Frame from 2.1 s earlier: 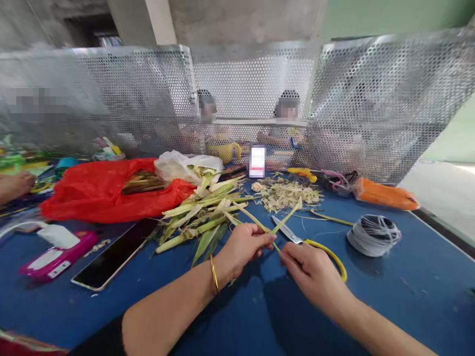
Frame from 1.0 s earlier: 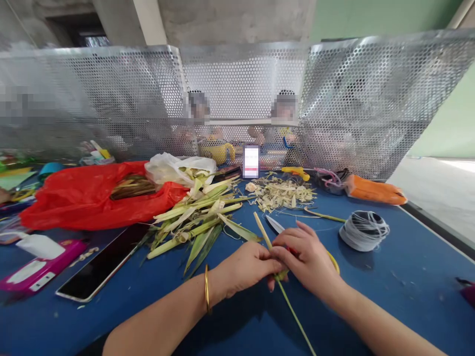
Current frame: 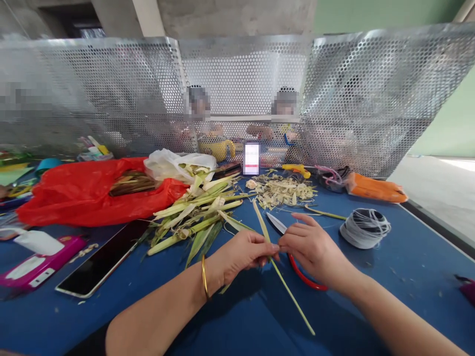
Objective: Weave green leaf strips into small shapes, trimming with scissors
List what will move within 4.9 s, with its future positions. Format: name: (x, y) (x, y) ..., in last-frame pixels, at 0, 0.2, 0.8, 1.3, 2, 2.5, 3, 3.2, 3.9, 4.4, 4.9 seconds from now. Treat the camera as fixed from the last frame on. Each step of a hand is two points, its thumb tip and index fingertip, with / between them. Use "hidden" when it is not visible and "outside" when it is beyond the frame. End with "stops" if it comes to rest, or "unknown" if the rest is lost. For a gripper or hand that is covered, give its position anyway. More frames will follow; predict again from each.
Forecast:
woven green leaf strips: (272, 253) (272, 252) (270, 238) (270, 240) (283, 265) (283, 254) (283, 245) (264, 232) (263, 228) (267, 231) (274, 242)
left hand: (285, 246)/(278, 260) (285, 250)/(277, 262) (274, 225)/(275, 247) (281, 238)/(276, 252) (292, 274)/(291, 287) unknown
right hand: (286, 242)/(281, 254) (289, 240)/(281, 251) (288, 232)/(284, 229) (285, 238)/(287, 249) (280, 243)/(289, 256) (277, 237)/(253, 231) (223, 229)/(213, 272) (267, 232)/(272, 236) (275, 248)/(265, 242) (271, 262)/(271, 277) (278, 228)/(276, 239)

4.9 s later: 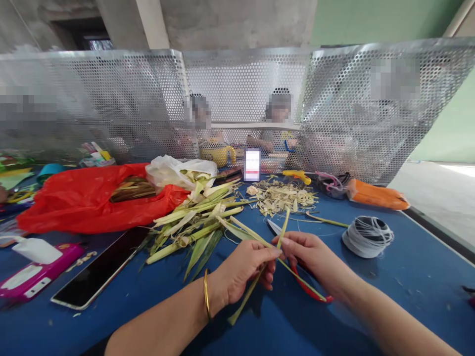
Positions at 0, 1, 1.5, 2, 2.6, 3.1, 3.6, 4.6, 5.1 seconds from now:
woven green leaf strips: (276, 251) (266, 243) (269, 245) (273, 252) (267, 244) (280, 235) (272, 252) (262, 238) (285, 284)
left hand: (285, 252)/(281, 263) (277, 241)/(268, 253) (276, 236)/(277, 255) (282, 250)/(281, 262) (272, 241)/(275, 249) (265, 225)/(275, 233) (281, 244)/(279, 253) (269, 234)/(269, 243) (299, 282)/(296, 303)
right hand: (280, 237)/(277, 249) (275, 253)/(286, 270) (280, 237)/(281, 255) (281, 233)/(280, 244) (281, 248)/(279, 257) (296, 233)/(287, 238) (289, 244)/(278, 249) (275, 256)/(283, 272) (278, 245)/(285, 258)

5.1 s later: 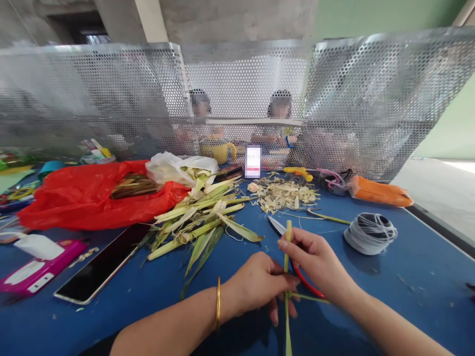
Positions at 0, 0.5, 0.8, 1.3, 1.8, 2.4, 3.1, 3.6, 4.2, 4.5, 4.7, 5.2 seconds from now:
woven green leaf strips: (286, 281) (265, 248) (269, 241) (271, 240) (278, 242) (261, 232) (264, 239) (279, 248) (266, 238) (264, 237) (264, 236) (269, 238)
left hand: (301, 278)/(297, 299) (274, 229)/(278, 241) (278, 246)/(285, 238) (284, 246)/(283, 244) (285, 244)/(288, 244) (269, 232)/(266, 233) (275, 240)/(270, 241) (284, 256)/(287, 259) (277, 241)/(274, 241) (275, 239)/(272, 239) (273, 237)/(272, 238) (276, 241)/(273, 237)
right hand: (279, 242)/(286, 255) (278, 265)/(271, 268) (283, 253)/(278, 257) (265, 279)/(260, 280) (283, 233)/(286, 243) (280, 247)/(271, 241) (277, 266)/(265, 264) (284, 240)/(288, 249) (280, 241)/(282, 239) (279, 246)/(282, 253) (273, 248)/(279, 265) (285, 242)/(281, 253)

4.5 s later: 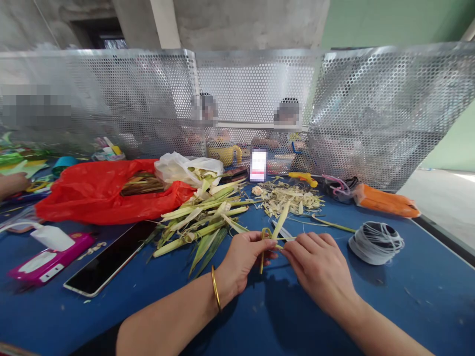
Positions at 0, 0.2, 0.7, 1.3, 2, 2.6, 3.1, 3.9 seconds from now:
woven green leaf strips: (269, 240) (269, 239) (273, 242) (279, 246) (288, 272) (292, 275) (290, 275) (282, 255)
left hand: (279, 242)/(276, 243) (277, 240)/(276, 242) (281, 244)/(277, 240) (280, 252)/(278, 248) (294, 281)/(295, 283) (297, 289)/(294, 292) (305, 283)/(299, 294) (293, 259)/(286, 272)
right hand: (283, 250)/(286, 258) (277, 252)/(282, 269) (290, 246)/(286, 257) (284, 254)/(289, 276) (286, 241)/(296, 258) (291, 232)/(298, 248) (290, 233)/(296, 245) (294, 233)/(291, 239)

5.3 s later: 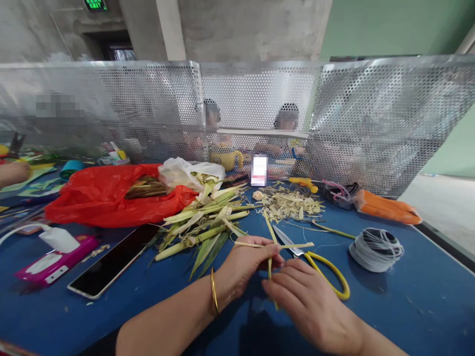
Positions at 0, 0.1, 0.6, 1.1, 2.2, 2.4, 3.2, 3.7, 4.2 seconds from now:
woven green leaf strips: (275, 247) (271, 247) (273, 251) (276, 254) (272, 260) (275, 262) (273, 249) (274, 250) (272, 244)
left hand: (287, 244)/(281, 253) (286, 244)/(279, 250) (286, 251)/(279, 256) (283, 248)/(278, 264) (289, 251)/(280, 267) (292, 259)/(281, 273) (280, 244)/(277, 254) (285, 251)/(278, 255) (277, 232)/(280, 249)
right hand: (278, 293)/(264, 288) (283, 268)/(275, 256) (280, 259)/(285, 275) (285, 264)/(301, 285) (282, 257)/(288, 273) (285, 257)/(290, 274) (274, 277)/(267, 277) (274, 278)/(271, 284) (275, 280)/(267, 281)

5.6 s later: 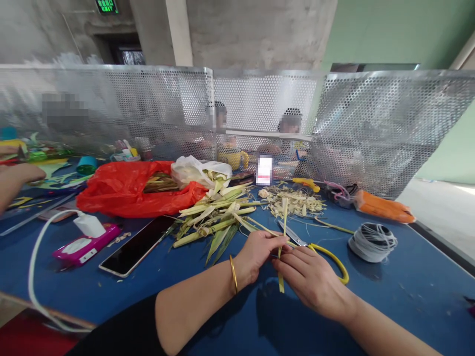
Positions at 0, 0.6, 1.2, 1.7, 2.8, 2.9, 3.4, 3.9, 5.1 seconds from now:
woven green leaf strips: (283, 240) (274, 237) (269, 244) (278, 262) (271, 240) (272, 238) (275, 246) (268, 241) (278, 236)
left hand: (295, 240)/(291, 245) (282, 233)/(279, 239) (274, 230)/(277, 249) (286, 255)/(284, 271) (280, 237)/(283, 252) (281, 238)/(283, 249) (282, 250)/(281, 249) (277, 235)/(276, 248) (277, 240)/(280, 232)
right hand: (283, 272)/(272, 270) (284, 242)/(282, 249) (281, 242)/(283, 261) (283, 237)/(286, 252) (290, 253)/(278, 245) (284, 260)/(267, 255) (281, 269)/(270, 277) (284, 249)/(286, 262) (283, 251)/(290, 266)

